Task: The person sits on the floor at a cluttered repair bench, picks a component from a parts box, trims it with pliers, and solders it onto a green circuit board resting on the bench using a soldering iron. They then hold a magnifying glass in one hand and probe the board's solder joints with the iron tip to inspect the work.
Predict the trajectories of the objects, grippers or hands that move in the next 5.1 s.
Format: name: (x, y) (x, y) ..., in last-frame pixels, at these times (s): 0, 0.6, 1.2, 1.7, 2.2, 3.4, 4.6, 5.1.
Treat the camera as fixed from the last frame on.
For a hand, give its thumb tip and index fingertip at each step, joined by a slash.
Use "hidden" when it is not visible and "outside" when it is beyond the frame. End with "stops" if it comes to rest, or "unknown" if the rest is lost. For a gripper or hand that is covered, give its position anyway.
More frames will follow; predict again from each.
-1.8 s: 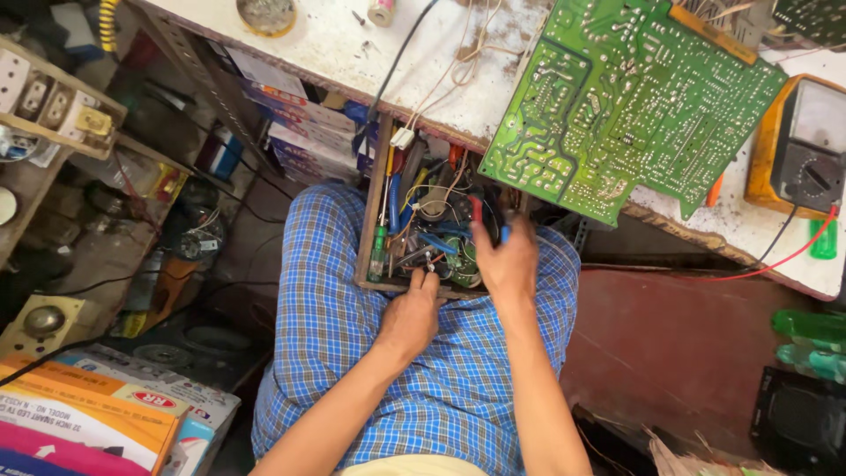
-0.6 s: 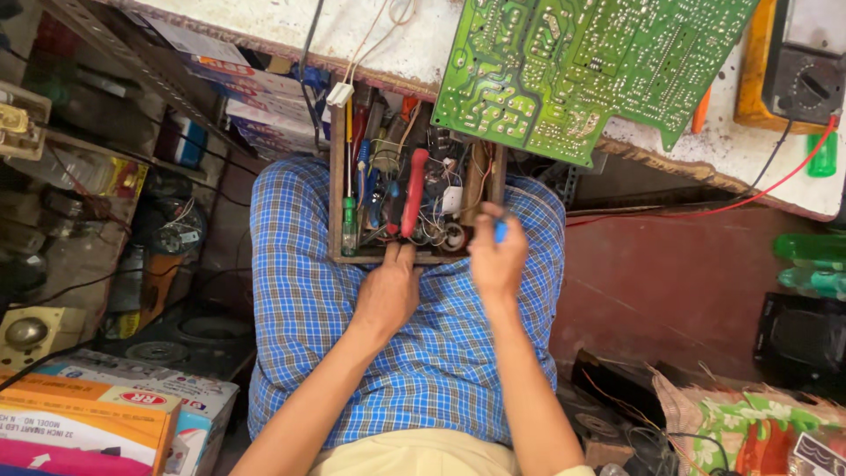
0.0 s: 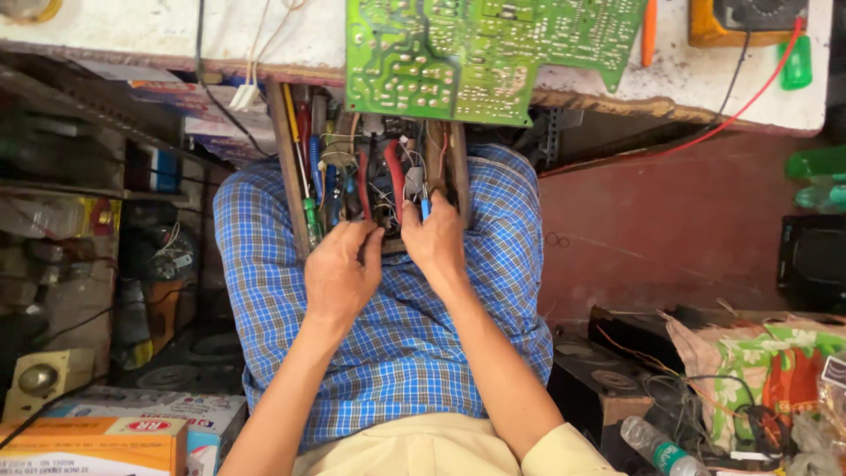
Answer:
blue-handled cutting pliers: (426, 206) (448, 202) (402, 222) (439, 208) (459, 181) (479, 134) (470, 126) (460, 131)
wooden-handled tool: (435, 156) (426, 159) (417, 162) (423, 163) (435, 159) stops
left hand: (378, 232)/(375, 227) (431, 164)/(451, 146) (406, 153)/(393, 133) (401, 141)/(390, 121) (388, 141)/(389, 100) (391, 147)/(394, 104) (437, 149)/(423, 145) (413, 153)/(405, 147)
right hand: (407, 201)/(425, 197) (424, 199)/(427, 194) (380, 212)/(398, 195) (409, 195)/(429, 195) (450, 182)/(462, 163) (451, 141)/(455, 128) (444, 130)/(449, 110) (427, 137)/(436, 121)

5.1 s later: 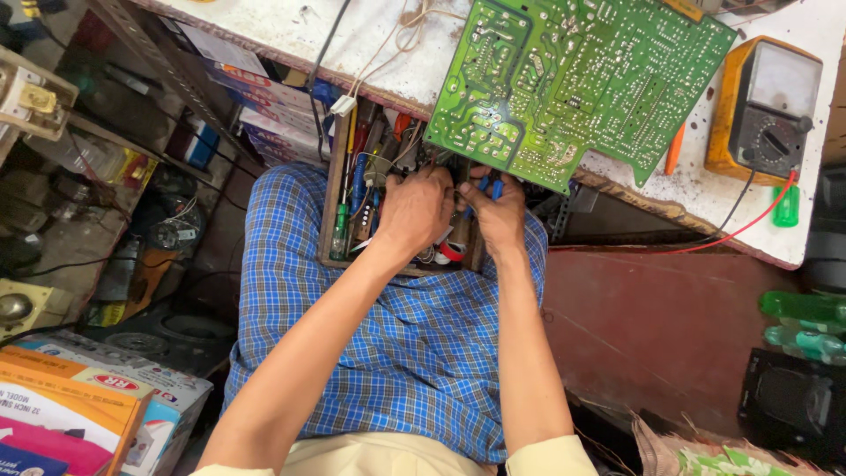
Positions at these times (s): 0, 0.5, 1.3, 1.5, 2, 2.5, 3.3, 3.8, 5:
blue-handled cutting pliers: (490, 188) (502, 193) (465, 217) (468, 209) (473, 258) (499, 192) (507, 192) hidden (490, 197)
short thin wire piece: hidden hidden (435, 190) (435, 188) (407, 278) hidden hidden hidden (372, 214)
left hand: (448, 195)/(443, 188) (432, 172)/(434, 171) (431, 171)/(434, 171) (430, 169)/(435, 168) (400, 278)/(406, 279) (386, 251)/(386, 246) (394, 244)/(395, 240) (397, 106)/(395, 99) (358, 222)/(363, 222)
right hand: (461, 185)/(472, 174) (483, 178)/(496, 170) (447, 193)/(443, 211) (447, 192)/(447, 218) (453, 249)/(469, 241) (485, 184)/(504, 183) (491, 184)/(512, 175) (513, 86)/(533, 65) (469, 179)/(469, 174)

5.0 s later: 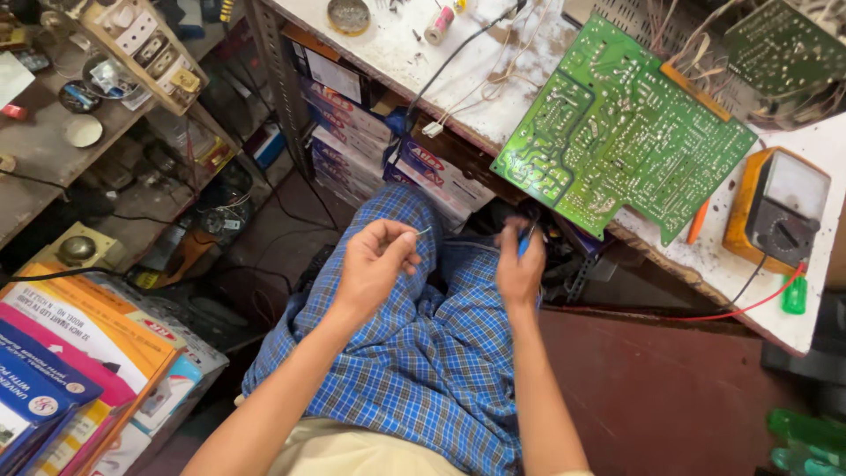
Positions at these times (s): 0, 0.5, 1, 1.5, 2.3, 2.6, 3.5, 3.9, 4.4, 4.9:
blue-handled cutting pliers: (525, 242) (470, 308) (451, 307) (473, 294) (470, 298) (497, 296) (491, 269) (486, 270) (480, 274) (479, 276)
short thin wire piece: (423, 231) (469, 278) (446, 276) (475, 264) (471, 266) (463, 248) (450, 251) (446, 255) (441, 254) (428, 257)
left hand: (410, 235)/(413, 237) (460, 280)/(459, 275) (434, 272)/(436, 268) (453, 257)/(469, 253) (448, 258)/(463, 251) (441, 243)/(451, 243) (441, 253)/(440, 253) (436, 250)/(436, 254) (428, 249)/(432, 256) (421, 251)/(421, 259)
right hand: (510, 222)/(509, 219) (451, 293)/(458, 293) (427, 285)/(440, 294) (452, 275)/(460, 278) (457, 274)/(458, 282) (479, 272)/(476, 279) (461, 252)/(457, 251) (458, 253)/(453, 255) stops

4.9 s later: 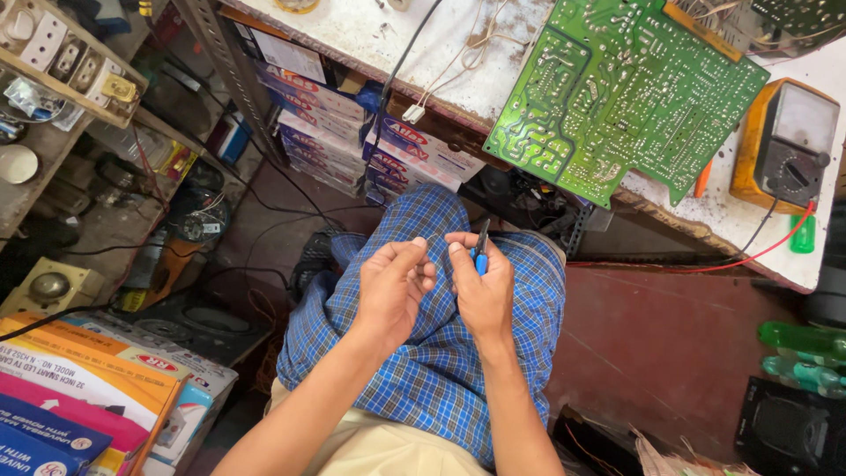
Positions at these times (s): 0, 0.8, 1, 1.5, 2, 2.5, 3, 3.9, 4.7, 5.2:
blue-handled cutting pliers: (481, 259) (468, 264) (488, 266) (468, 260) (467, 254) (464, 254) (463, 253) (471, 284) (429, 286) (430, 287)
left hand: (418, 241)/(418, 250) (428, 244)/(429, 245) (430, 245)/(433, 247) (420, 248)/(424, 245) (417, 246)/(421, 224) (409, 245)/(395, 246) (411, 248)/(408, 244) (411, 240)/(416, 229) (410, 245)/(415, 237) (408, 246)/(415, 238)
right hand: (454, 245)/(449, 241) (437, 254)/(435, 256) (456, 250)/(454, 241) (435, 244)/(442, 245) (436, 236)/(441, 241) (430, 238)/(438, 244) (427, 236)/(436, 243) (460, 253)/(443, 228) (435, 265)/(434, 251) (438, 266)/(435, 255)

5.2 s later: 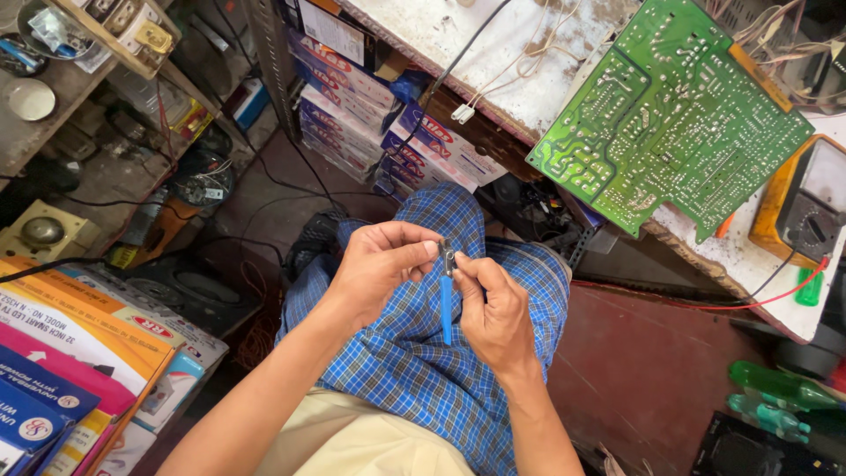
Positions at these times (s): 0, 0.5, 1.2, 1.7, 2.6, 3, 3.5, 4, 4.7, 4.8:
blue-handled cutting pliers: (447, 291) (453, 291) (452, 295) (452, 294) (453, 294) (450, 293) (457, 296) (450, 302) (418, 293) (418, 293)
left hand: (429, 246)/(436, 239) (426, 248)/(439, 238) (433, 248)/(438, 240) (434, 254)/(442, 245) (436, 250)/(438, 240) (436, 254)/(440, 245) (435, 260)/(447, 246) (427, 250)/(434, 241) (424, 256)/(426, 252) (423, 256)/(425, 253)
right hand: (457, 271)/(456, 260) (463, 271)/(463, 260) (461, 273)/(461, 264) (461, 273)/(461, 264) (463, 273)/(461, 264) (460, 272)/(459, 263) (466, 274)/(464, 266) (464, 285)/(462, 275) (442, 258)/(449, 235) (439, 253)/(439, 239)

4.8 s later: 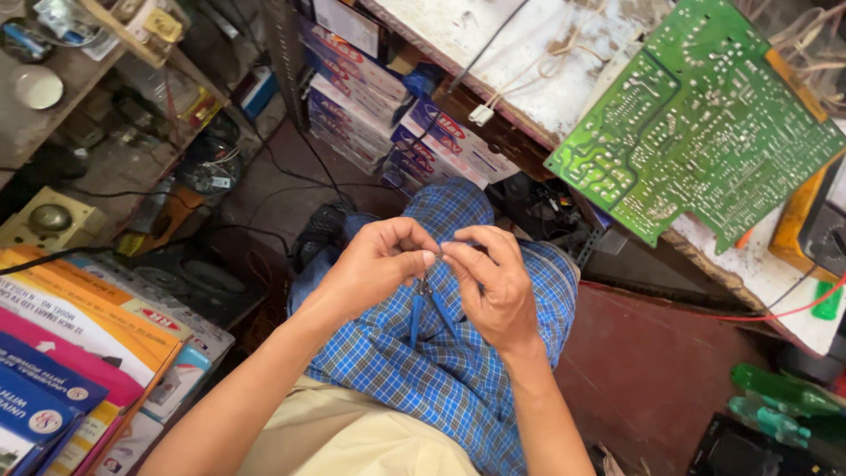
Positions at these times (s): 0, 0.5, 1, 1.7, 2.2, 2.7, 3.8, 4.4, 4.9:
short thin wire piece: (440, 254) (424, 220) (327, 87) (240, 5) outside outside stops
yellow soldering iron: hidden outside outside outside outside (475, 54) (473, 47) stops
left hand: (432, 259)/(434, 256) (409, 230)/(412, 222) (313, 104)/(297, 99) (221, 16)/(226, 6) outside outside stops
right hand: (449, 258)/(450, 244) (438, 224)/(440, 223) (361, 69)/(366, 69) outside (602, 23)/outside (471, 47)/(474, 47) (481, 31)/(476, 54) (481, 27)/(476, 52) (476, 21)/(473, 51)

